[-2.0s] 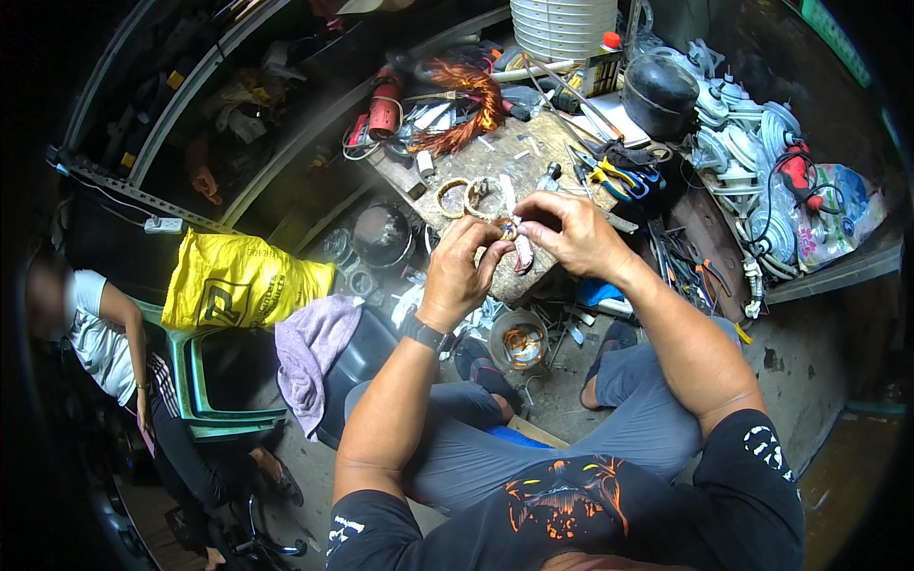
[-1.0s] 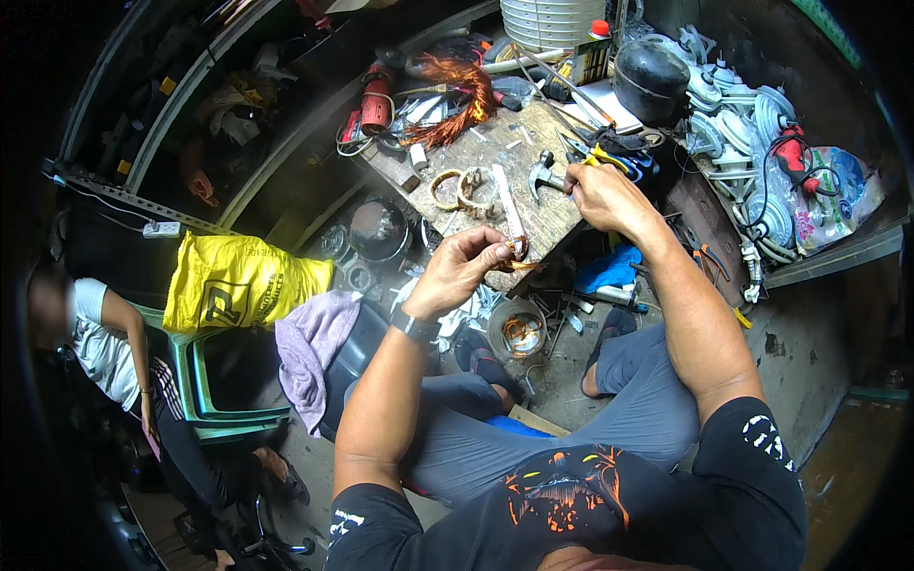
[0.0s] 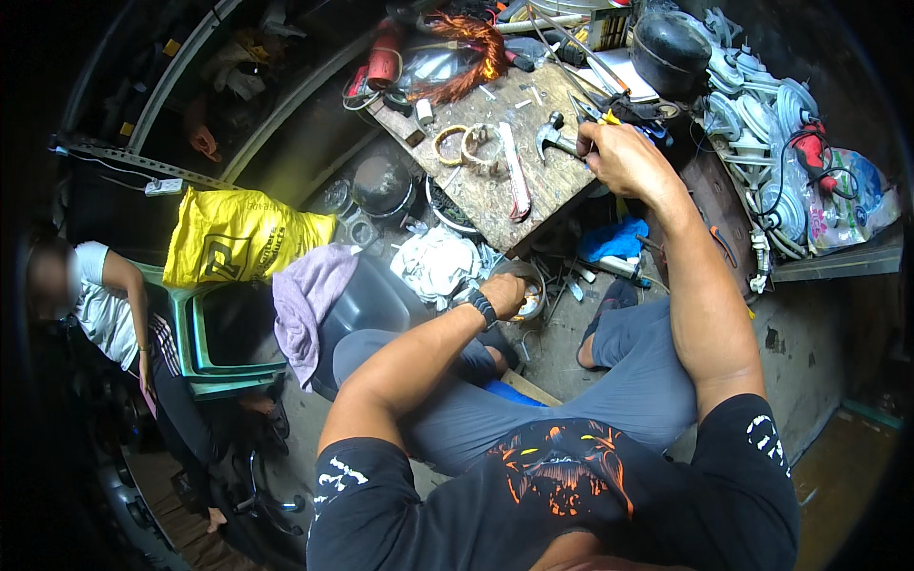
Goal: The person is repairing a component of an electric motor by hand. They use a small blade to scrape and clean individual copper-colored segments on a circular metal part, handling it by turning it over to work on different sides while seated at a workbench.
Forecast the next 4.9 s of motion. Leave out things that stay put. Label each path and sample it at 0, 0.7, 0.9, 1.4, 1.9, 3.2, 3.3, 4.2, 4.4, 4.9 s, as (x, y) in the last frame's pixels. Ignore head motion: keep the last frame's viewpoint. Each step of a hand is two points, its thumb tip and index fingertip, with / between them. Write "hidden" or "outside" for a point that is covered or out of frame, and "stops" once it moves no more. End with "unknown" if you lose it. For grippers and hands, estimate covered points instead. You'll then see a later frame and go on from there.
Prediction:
copper motor coil with white binding and leads: (483, 148) (475, 139) (472, 140) (512, 157) (487, 159) (497, 161) (500, 158) (503, 170) (510, 173) (515, 172)
red and silver utility knife: (516, 174) (516, 174) (516, 174) (516, 174) (516, 174) (516, 174) (516, 174) (517, 162) (524, 175) (537, 190)
left hand: (523, 299)/(523, 287) (504, 175)/(491, 162) (489, 149)/(479, 147) (508, 152)/(507, 156) (473, 135)/(478, 136) (458, 154)/(440, 133) (458, 157)/(444, 122) (499, 183)/(493, 167) (510, 192)/(505, 175) (514, 197)/(511, 181)
right hand: (593, 156)/(590, 149) (588, 200)/(585, 198) (560, 197)/(561, 185) (519, 166)/(525, 163) (490, 172)/(496, 172) (527, 154)/(521, 155) (532, 149)/(524, 150) (522, 191)/(539, 163) (527, 198)/(547, 171) (544, 213)/(563, 190)

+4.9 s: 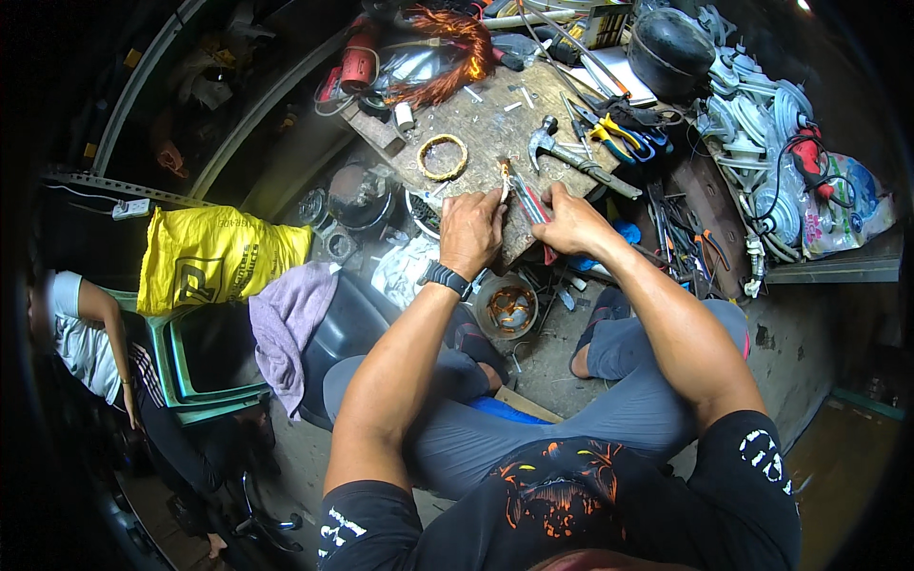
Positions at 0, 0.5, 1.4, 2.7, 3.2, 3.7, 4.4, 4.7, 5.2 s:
red and silver utility knife: (530, 204) (531, 202) (514, 198) (518, 199) (524, 210) (522, 201) (516, 203) stops
right hand: (536, 227)/(554, 200) (545, 233)/(556, 206) (541, 241)/(524, 190) (532, 236)/(519, 190) (532, 244)/(519, 198) (540, 230)/(530, 181) stops

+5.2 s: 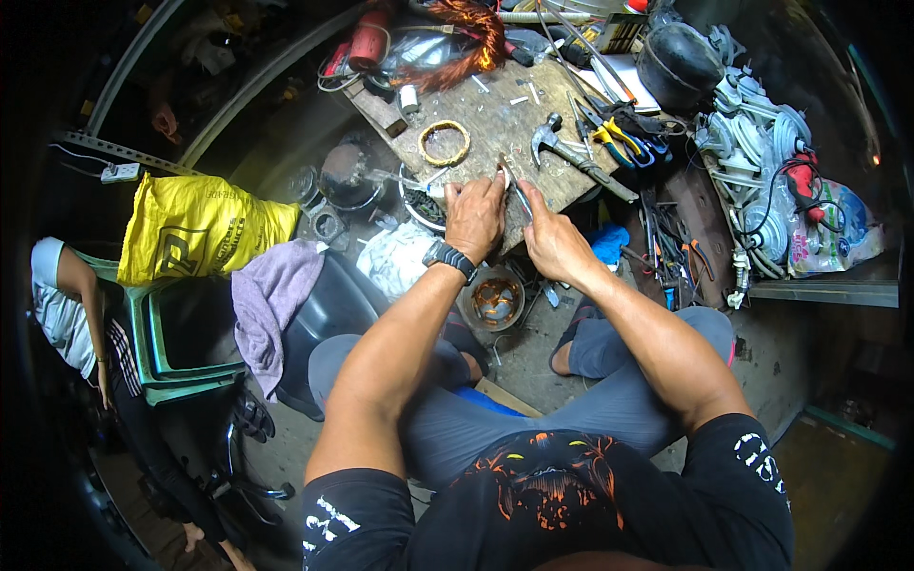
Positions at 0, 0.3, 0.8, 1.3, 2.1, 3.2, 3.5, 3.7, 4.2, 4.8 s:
right hand: (531, 226)/(526, 179) (528, 228)/(525, 179) (528, 218)/(527, 171) (533, 219)/(529, 174) (529, 232)/(527, 182) (533, 234)/(526, 185) (538, 231)/(516, 186) (543, 232)/(519, 189) (532, 220)/(525, 178) (553, 218)/(517, 181)

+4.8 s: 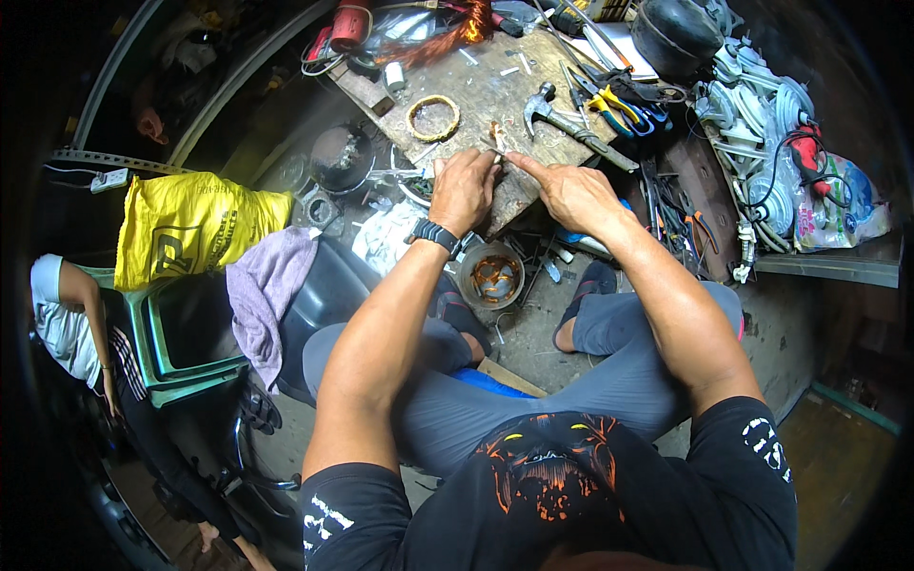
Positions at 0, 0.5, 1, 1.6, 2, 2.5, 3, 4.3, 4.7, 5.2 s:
red and silver utility knife: (506, 157) (521, 164) (514, 172) (509, 164) (507, 159) (525, 160) (507, 164) (511, 169) (510, 163) (513, 159)
right hand: (551, 188)/(510, 151) (532, 190)/(524, 148) (528, 201)/(519, 153) (525, 204)/(513, 156) (530, 213)/(517, 160) (538, 199)/(537, 147) (522, 203)/(521, 153) stops

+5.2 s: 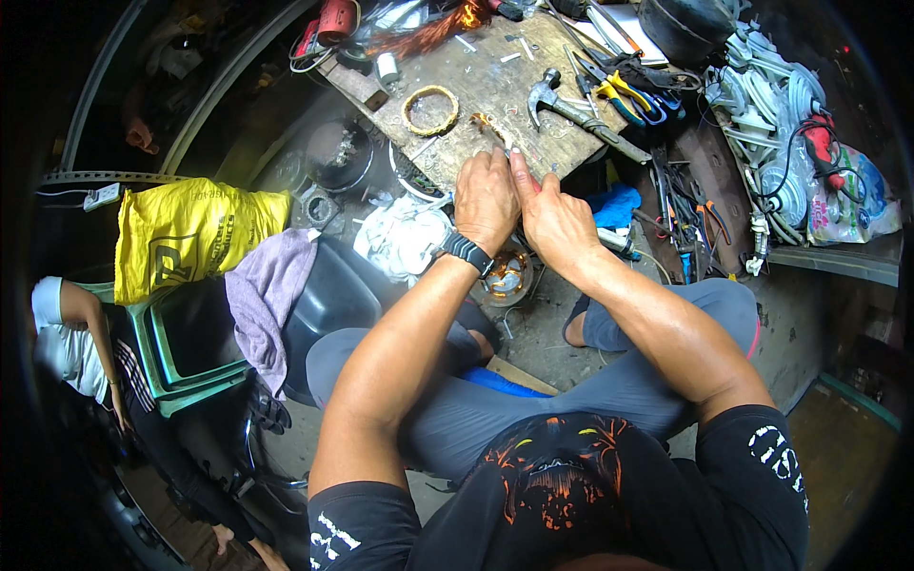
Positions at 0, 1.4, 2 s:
right hand: (532, 201)/(521, 152) (545, 210)/(538, 154) (542, 212)/(540, 160)

